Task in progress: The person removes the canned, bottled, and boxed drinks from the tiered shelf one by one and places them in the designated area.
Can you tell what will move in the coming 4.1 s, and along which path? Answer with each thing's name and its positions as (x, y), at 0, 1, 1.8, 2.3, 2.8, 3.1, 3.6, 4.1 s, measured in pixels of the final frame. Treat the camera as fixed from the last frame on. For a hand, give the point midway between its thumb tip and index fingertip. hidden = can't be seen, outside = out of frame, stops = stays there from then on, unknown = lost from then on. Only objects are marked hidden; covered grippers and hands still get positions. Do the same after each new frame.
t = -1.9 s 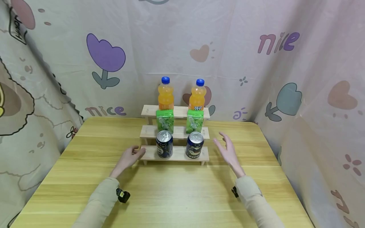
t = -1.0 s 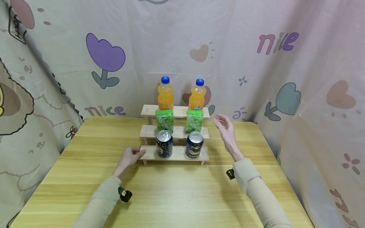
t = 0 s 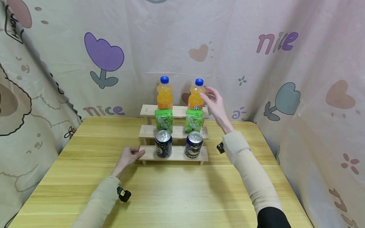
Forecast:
orange soda bottle with blue cap: (197, 96) (196, 97) (198, 95) (210, 94) (227, 102) (233, 110) (235, 123) (234, 128)
right hand: (201, 90) (192, 82) (194, 80) (208, 78) (226, 88) (233, 98) (235, 113) (234, 118)

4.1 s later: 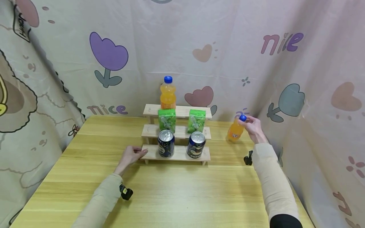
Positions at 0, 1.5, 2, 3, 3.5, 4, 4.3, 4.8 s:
orange soda bottle with blue cap: (168, 95) (168, 95) (168, 95) (168, 95) (168, 96) (171, 95) (179, 92) (201, 91)
right hand: (236, 119) (230, 92) (210, 81) (164, 80) (159, 81) (164, 79) (174, 74) (197, 73)

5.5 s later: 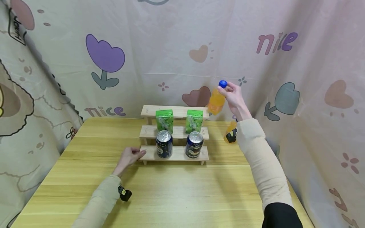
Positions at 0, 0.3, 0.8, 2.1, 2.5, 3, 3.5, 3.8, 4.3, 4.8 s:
orange soda bottle with blue cap: (217, 99) (220, 106) (218, 120) (217, 129) stops
green drink carton: (194, 121) (194, 121) (194, 121) (194, 121) (194, 121) (194, 121) (194, 121) (195, 120) (197, 120) (212, 122)
right hand: (215, 84) (217, 92) (217, 108) (218, 117) (218, 107) (202, 108) (193, 113) (192, 114) (196, 113) (213, 114)

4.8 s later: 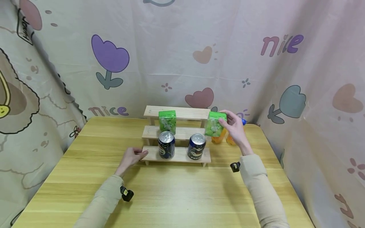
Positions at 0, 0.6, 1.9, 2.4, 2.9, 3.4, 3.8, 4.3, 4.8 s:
green drink carton: (216, 124) (235, 133) (241, 145) (241, 146) (242, 147) stops
right hand: (216, 116) (238, 125) (241, 138) (243, 139) (245, 140) (247, 135) (243, 128) (225, 121) (197, 118)

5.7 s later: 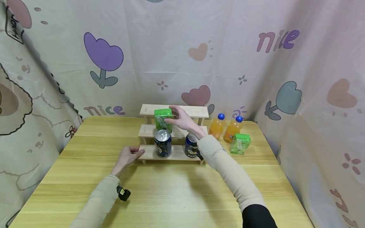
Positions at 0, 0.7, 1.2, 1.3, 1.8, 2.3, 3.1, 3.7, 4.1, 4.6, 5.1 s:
green drink carton: (164, 120) (164, 120) (165, 119) (167, 119) (180, 118) (200, 118) (221, 129) (218, 138) stops
right hand: (163, 113) (161, 114) (163, 113) (165, 113) (182, 111) (205, 113) (225, 126) (221, 134) (220, 136) (223, 135) (222, 132)

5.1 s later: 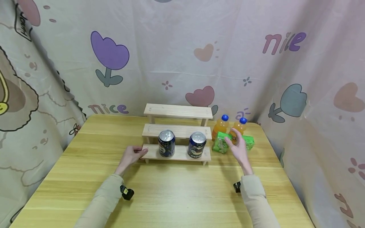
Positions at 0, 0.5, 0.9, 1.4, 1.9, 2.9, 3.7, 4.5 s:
dark blue drink can: (197, 145) (197, 145) (197, 145) (197, 145) (197, 145) (202, 146) (223, 149) (244, 155)
right hand: (226, 133) (215, 134) (204, 139) (195, 142) (194, 142) (200, 143) (225, 147) (245, 152)

